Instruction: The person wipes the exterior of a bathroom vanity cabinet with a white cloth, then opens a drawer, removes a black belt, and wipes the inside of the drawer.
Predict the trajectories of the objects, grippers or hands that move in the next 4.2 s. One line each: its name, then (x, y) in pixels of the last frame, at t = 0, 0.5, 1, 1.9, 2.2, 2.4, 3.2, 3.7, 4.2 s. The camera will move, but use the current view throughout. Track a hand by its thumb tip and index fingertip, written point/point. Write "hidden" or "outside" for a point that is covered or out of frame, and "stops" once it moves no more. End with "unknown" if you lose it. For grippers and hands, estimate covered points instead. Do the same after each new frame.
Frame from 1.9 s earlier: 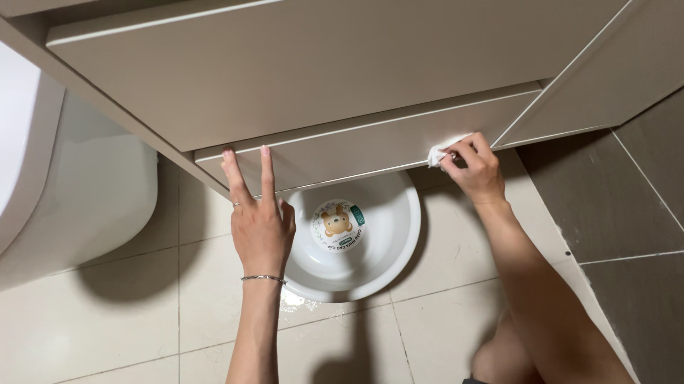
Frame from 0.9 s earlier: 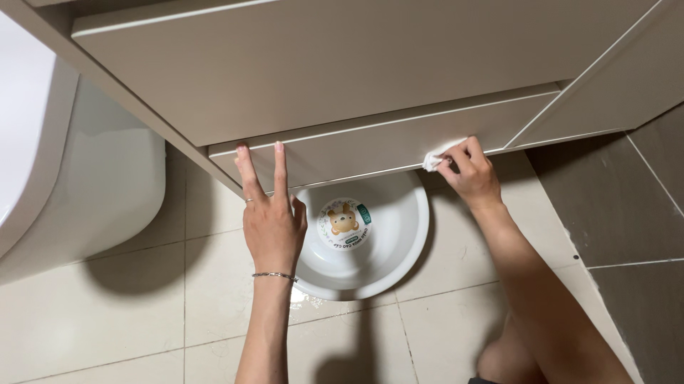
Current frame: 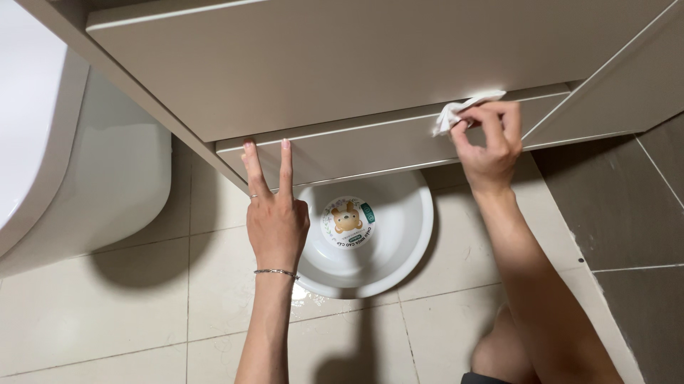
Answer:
small white cloth: (462, 109) (419, 165) (442, 127) (411, 164) (430, 127) (437, 108) (398, 164) (419, 114) (396, 158)
left hand: (282, 206)/(284, 139) (283, 205)/(285, 140) (290, 205)/(284, 140) (295, 202)/(281, 142) stops
right hand: (463, 118)/(466, 113) (424, 169)/(428, 167) (445, 134)/(446, 128) (417, 168)/(419, 163) (432, 135)/(435, 130) (438, 117)/(440, 112) (403, 169)/(407, 162) (423, 122)/(423, 116) (400, 164)/(402, 160)

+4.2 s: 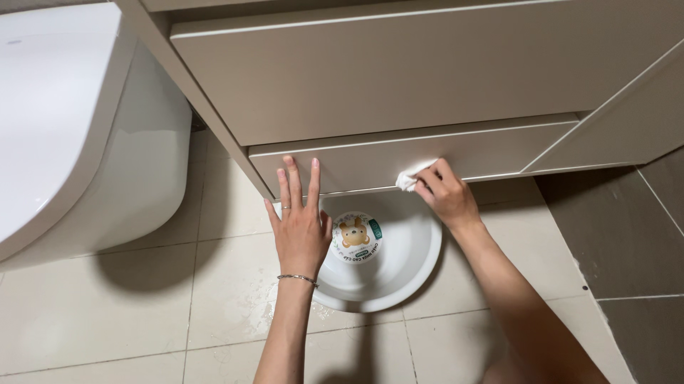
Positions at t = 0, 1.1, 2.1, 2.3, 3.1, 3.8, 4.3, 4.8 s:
small white cloth: (413, 175) (406, 150) (383, 171) (375, 175) (393, 172) (410, 156) (406, 157) (389, 195)
left hand: (320, 216)/(315, 160) (321, 217)/(315, 165) (380, 205)/(384, 185) (378, 197)/(373, 183) (386, 176)/(380, 173) (392, 167)/(399, 155) (390, 170)/(394, 167) (371, 205)/(380, 199)
right hand: (416, 181)/(419, 178) (409, 159)/(409, 154) (387, 180)/(394, 175) (383, 187)/(392, 182) (431, 166)/(444, 173) (447, 148)/(459, 158) stops

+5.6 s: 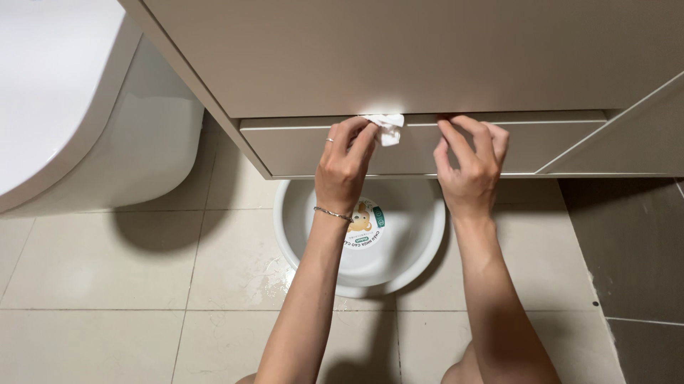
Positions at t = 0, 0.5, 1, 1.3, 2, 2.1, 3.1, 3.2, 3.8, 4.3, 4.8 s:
small white cloth: (387, 127) (378, 167) (365, 171) (366, 150) (354, 173) (352, 176) (320, 151) (321, 159) (291, 151) (275, 138) (286, 162)
left hand: (370, 136)/(373, 124) (357, 178)/(365, 173) (355, 180)/(355, 172) (357, 157)/(354, 149) (341, 181)/(342, 174) (338, 182)/(341, 175) (314, 157)/(307, 152) (316, 163)/(309, 158) (289, 156)/(284, 154) (275, 148)/(266, 142) (286, 166)/(279, 162)
right hand: (444, 141)/(442, 122) (448, 146)/(442, 126) (444, 149)/(442, 127) (443, 148)/(443, 126) (439, 147)/(441, 127) (438, 145)/(441, 126) outside outside/(340, 383) outside/(322, 374) (337, 280)/(328, 274) (431, 140)/(435, 113)

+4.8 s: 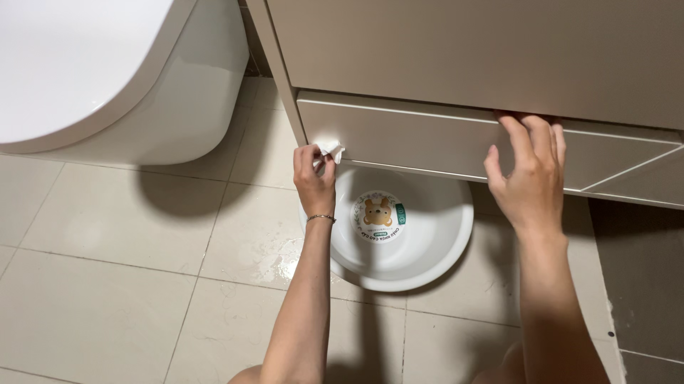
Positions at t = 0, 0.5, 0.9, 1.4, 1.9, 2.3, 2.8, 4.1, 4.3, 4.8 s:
small white cloth: (330, 150) (313, 126) (308, 112) (312, 134) (297, 111) (292, 120) (303, 148) (326, 132) (332, 153) (323, 144)
left hand: (329, 155)/(323, 150) (314, 131)/(305, 126) (306, 117)/(299, 113) (311, 141)/(304, 134) (296, 117)/(290, 112) (283, 125)/(281, 116) (293, 150)/(290, 145) (321, 137)/(316, 131) (327, 158)/(322, 152) (322, 148)/(316, 142)

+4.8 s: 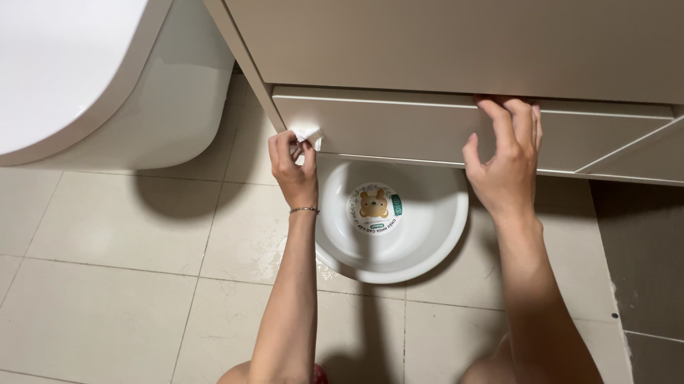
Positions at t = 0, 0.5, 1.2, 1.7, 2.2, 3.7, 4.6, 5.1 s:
small white cloth: (308, 137) (293, 103) (331, 157) (333, 120) (353, 127) (375, 151) (400, 109) (399, 134)
left hand: (307, 140)/(300, 135) (289, 113)/(281, 106) (324, 159)/(321, 156) (322, 124)/(320, 118) (344, 132)/(341, 129) (359, 158)/(363, 154) (387, 114)/(391, 104) (383, 139)/(387, 134)

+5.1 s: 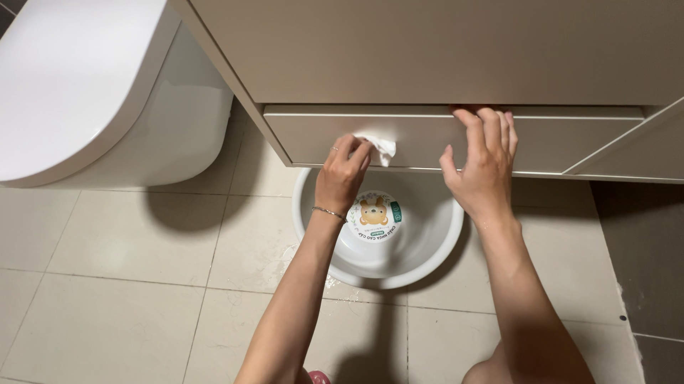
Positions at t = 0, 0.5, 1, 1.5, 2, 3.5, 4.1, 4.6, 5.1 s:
small white cloth: (381, 146) (371, 168) (397, 121) (400, 149) (392, 168) (420, 169) (444, 130) (444, 123) (442, 130)
left hand: (366, 152)/(368, 146) (360, 170)/(361, 167) (382, 126)/(382, 120) (385, 151)/(385, 150) (374, 171)/(380, 167) (402, 172)/(410, 166) (424, 129)/(424, 118) (425, 135)/(422, 123) (362, 171)/(370, 123)
right hand: (448, 148)/(458, 113) (448, 149)/(458, 113) (449, 149)/(459, 112) (450, 149)/(459, 112) (451, 149)/(458, 109) (479, 152)/(466, 108) (496, 156)/(485, 139) (435, 147)/(437, 127) (445, 136)/(449, 129)

